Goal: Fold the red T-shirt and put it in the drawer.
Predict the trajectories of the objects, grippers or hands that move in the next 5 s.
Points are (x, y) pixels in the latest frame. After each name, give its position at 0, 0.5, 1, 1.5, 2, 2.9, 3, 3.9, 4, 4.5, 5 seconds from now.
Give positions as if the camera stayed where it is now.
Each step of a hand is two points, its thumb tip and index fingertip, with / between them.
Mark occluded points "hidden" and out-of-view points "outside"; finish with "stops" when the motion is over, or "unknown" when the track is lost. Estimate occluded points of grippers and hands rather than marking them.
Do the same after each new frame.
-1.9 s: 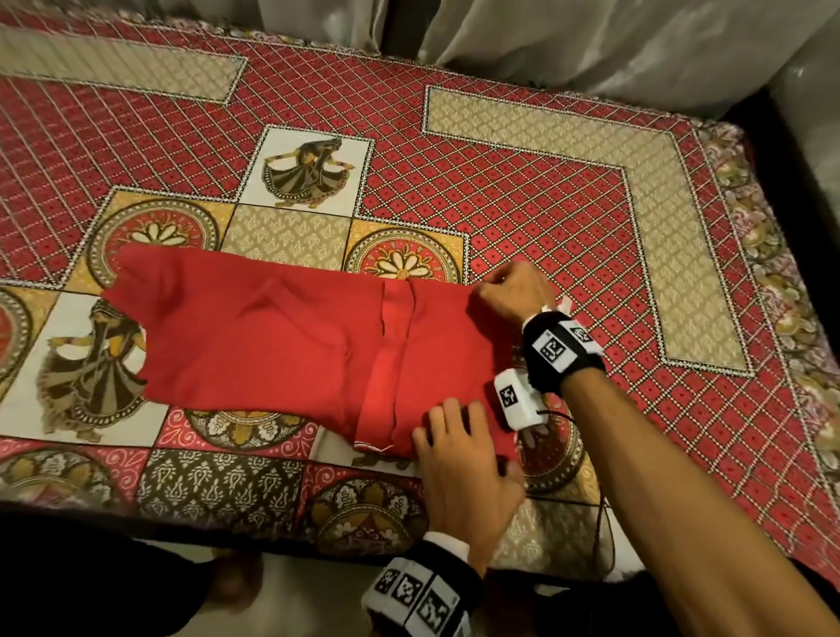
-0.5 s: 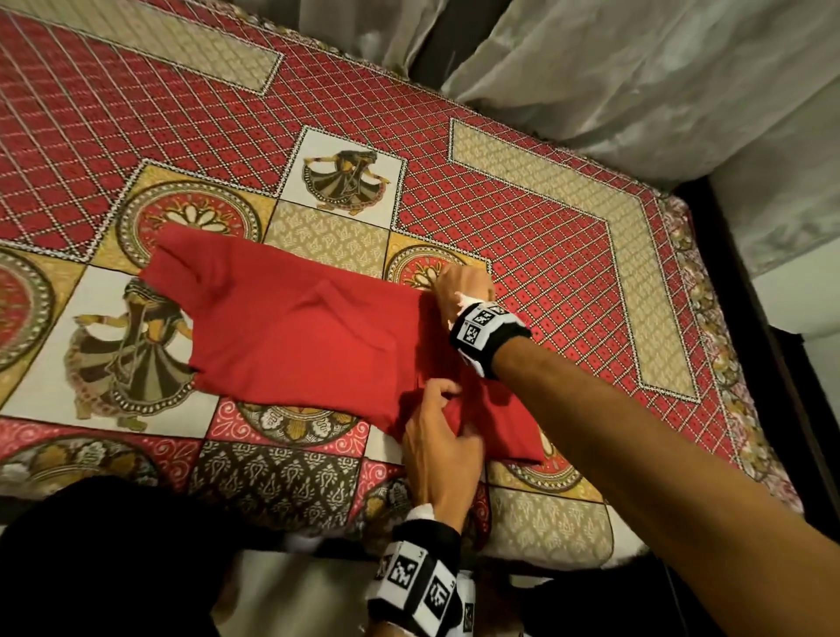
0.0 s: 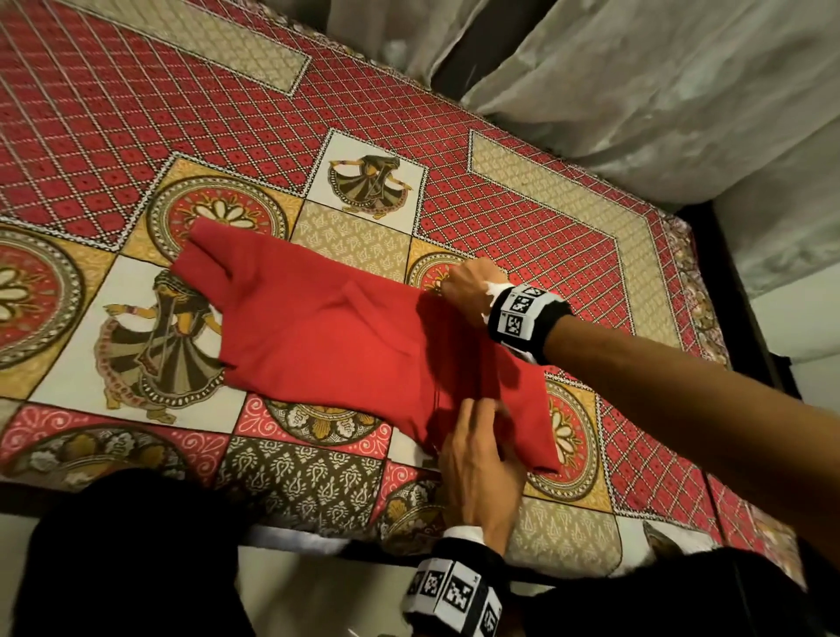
red T-shirt: (365, 341) (366, 343) (364, 343) (371, 348) (399, 353) (504, 395) (471, 388) (406, 368) (410, 370) (414, 377) (408, 375)
left hand: (501, 448)/(513, 418) (503, 452)/(513, 426) (474, 444)/(469, 416) (567, 477)/(538, 428) (543, 484)/(536, 465) (540, 443)/(521, 434) (430, 406)/(418, 397) (368, 308)/(331, 267) (356, 341)/(307, 327) (344, 381)/(312, 348) (410, 350)/(396, 296)

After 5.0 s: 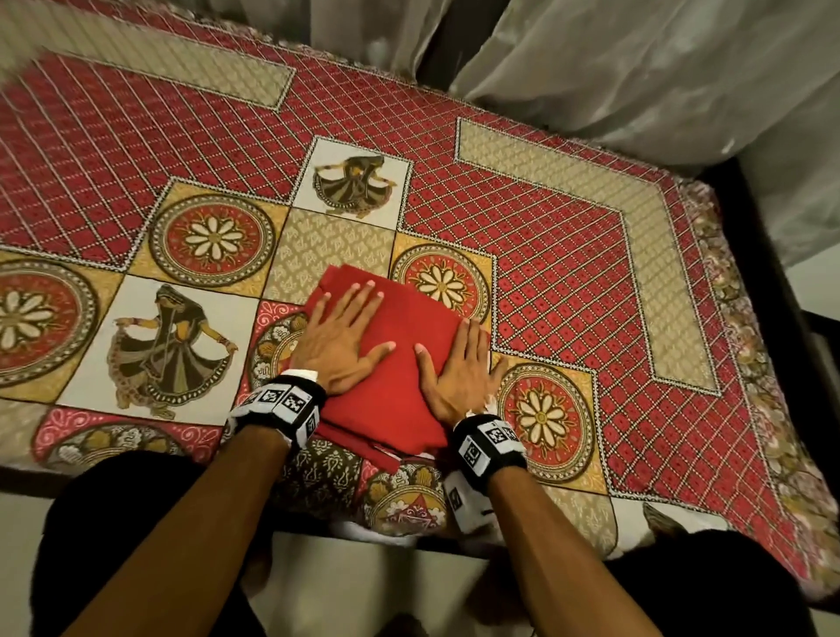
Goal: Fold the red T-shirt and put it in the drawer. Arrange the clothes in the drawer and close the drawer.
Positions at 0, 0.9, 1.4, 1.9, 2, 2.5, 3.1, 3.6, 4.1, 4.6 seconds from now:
red T-shirt: (391, 365) (400, 359) (648, 331) hidden hidden hidden hidden hidden hidden hidden
left hand: (389, 341)/(376, 290) (370, 367)/(356, 373) unknown
right hand: (423, 346)/(468, 323) (434, 432)/(436, 406) (746, 366)/(718, 352) unknown

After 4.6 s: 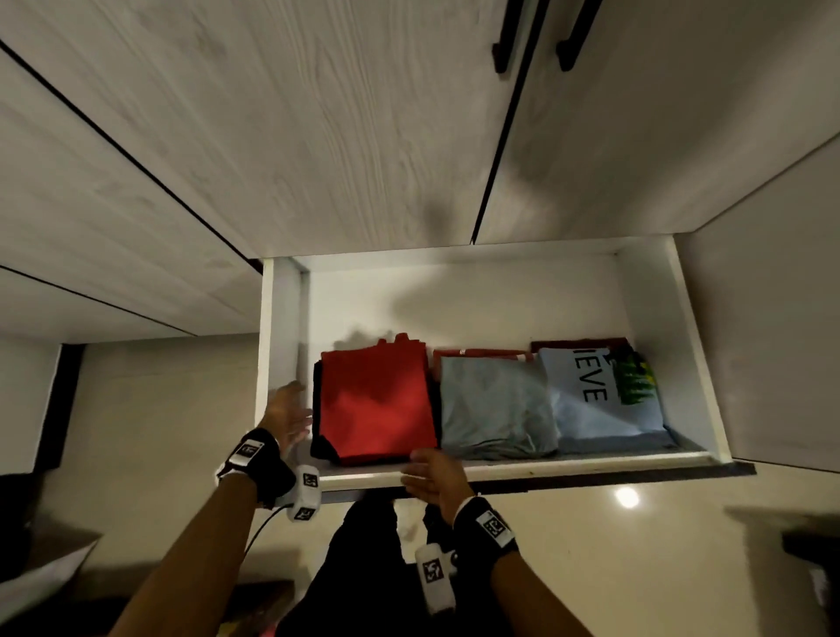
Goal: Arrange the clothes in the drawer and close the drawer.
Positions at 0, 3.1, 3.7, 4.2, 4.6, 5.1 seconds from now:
red T-shirt: (375, 401) (347, 339) (364, 303) stops
black T-shirt with green and white graphic: (319, 440) (319, 440) (319, 440) (363, 382) (372, 393) (361, 398)
left hand: (309, 387)/(313, 404) (318, 346)/(325, 351) (332, 311)/(323, 311) (352, 370)/(347, 351) (347, 389)/(346, 378) (325, 406)/(333, 397)
right hand: (417, 455)/(411, 459) (351, 319)/(341, 312) (388, 281)/(413, 281) (401, 353)/(403, 337) (403, 372)/(407, 364) (384, 410)/(378, 400)

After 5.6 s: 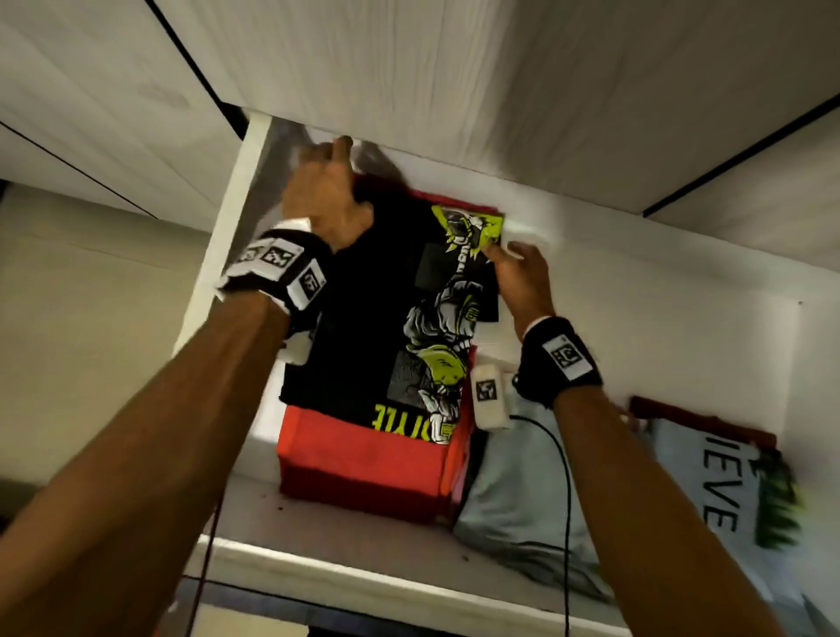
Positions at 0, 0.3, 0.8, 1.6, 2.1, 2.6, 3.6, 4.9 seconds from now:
black T-shirt with green and white graphic: (394, 315) (412, 299) (406, 291) (378, 317) (355, 405) (371, 419) (375, 418) (360, 410)
left hand: (366, 210)/(350, 160) (355, 288)/(325, 262) (364, 256)/(344, 261) (345, 287)/(349, 305) (306, 421)/(305, 419) (301, 438)/(301, 426) (340, 421)/(291, 373) (358, 403)/(366, 404)
right hand: (476, 248)/(490, 248) (467, 301)/(485, 302) (469, 286)/(481, 297) (458, 311)/(447, 305) (441, 424)/(435, 421) (446, 438)/(444, 423) (411, 445)/(438, 431) (392, 393)/(401, 390)

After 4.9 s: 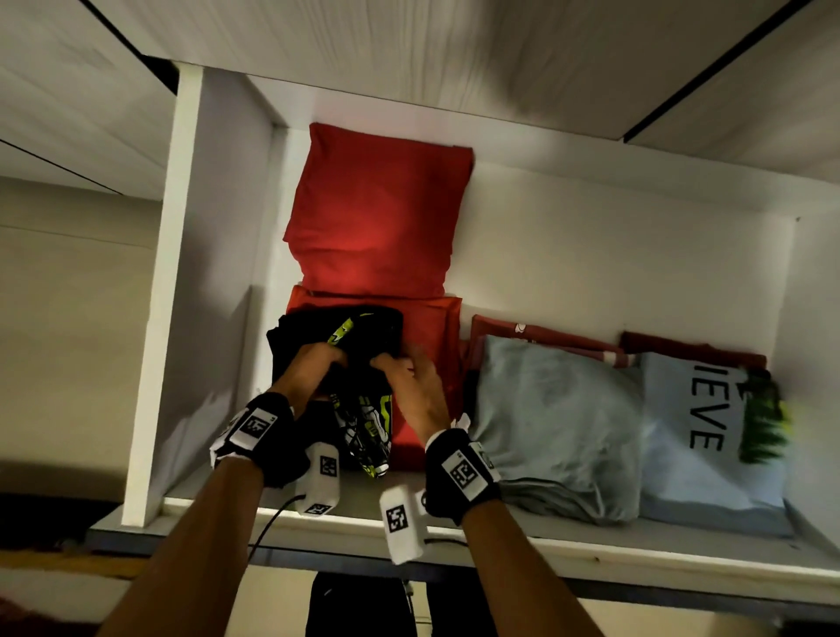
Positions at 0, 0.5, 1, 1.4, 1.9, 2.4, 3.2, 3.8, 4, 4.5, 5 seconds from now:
black T-shirt with green and white graphic: (341, 374) (314, 370) (347, 198) (364, 204) (367, 206) (361, 211) (335, 207) stops
folded orange-red garment: (423, 348) (423, 348) (423, 348) (423, 348) (423, 348) (423, 348) (344, 361) (315, 367) (318, 369) (322, 376) (322, 376)
folded grey T-shirt: (558, 429) (558, 429) (558, 429) (558, 429) (558, 429) (558, 429) (558, 429) (558, 429) (558, 429) (594, 424) (656, 448)
left hand: (344, 366)/(353, 366) (426, 389)/(386, 322) (423, 211)/(407, 167) (386, 204)/(377, 153) (377, 215)/(364, 159) (369, 242)/(360, 189) (329, 372)/(280, 361) (321, 382)/(265, 325) (336, 385)/(302, 342) (525, 414)/(472, 381) (520, 434)/(487, 402)
right hand: (376, 354)/(386, 349) (383, 355)/(373, 344) (432, 174)/(423, 178) (408, 186)/(442, 141) (410, 219)/(464, 186) (402, 220)/(433, 221) (397, 339)/(452, 316) (367, 343)/(409, 328) (417, 351)/(439, 328) (545, 398)/(535, 338) (545, 399)/(526, 360)

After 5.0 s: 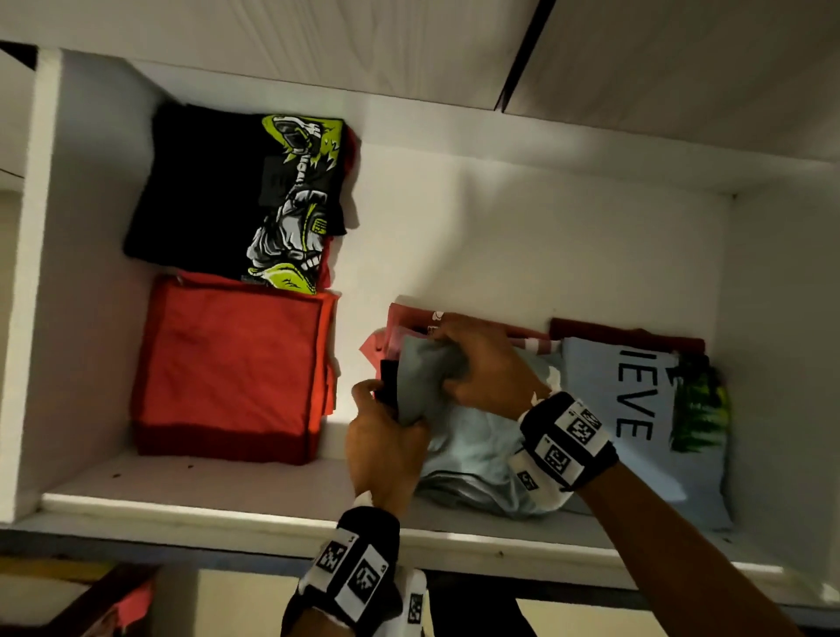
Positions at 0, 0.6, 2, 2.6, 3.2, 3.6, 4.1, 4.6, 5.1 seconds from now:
folded grey T-shirt: (470, 427) (486, 455) (462, 450) (482, 433) (501, 449) (503, 461) (443, 343) (426, 211) (434, 221)
left hand: (424, 425)/(391, 392) (444, 459)/(406, 420) (429, 432)/(393, 383) (460, 390)/(428, 351) (496, 444)/(487, 434) (474, 475)/(471, 454) (410, 303)/(409, 273) (412, 280)/(408, 205) (413, 260)/(411, 177)
right hand: (444, 388)/(430, 348) (468, 425)/(449, 393) (468, 426)/(443, 390) (481, 388)/(481, 337) (500, 418)/(492, 379) (538, 460)/(535, 439) (506, 302)/(488, 283) (444, 270)/(452, 206) (461, 269)/(469, 203)

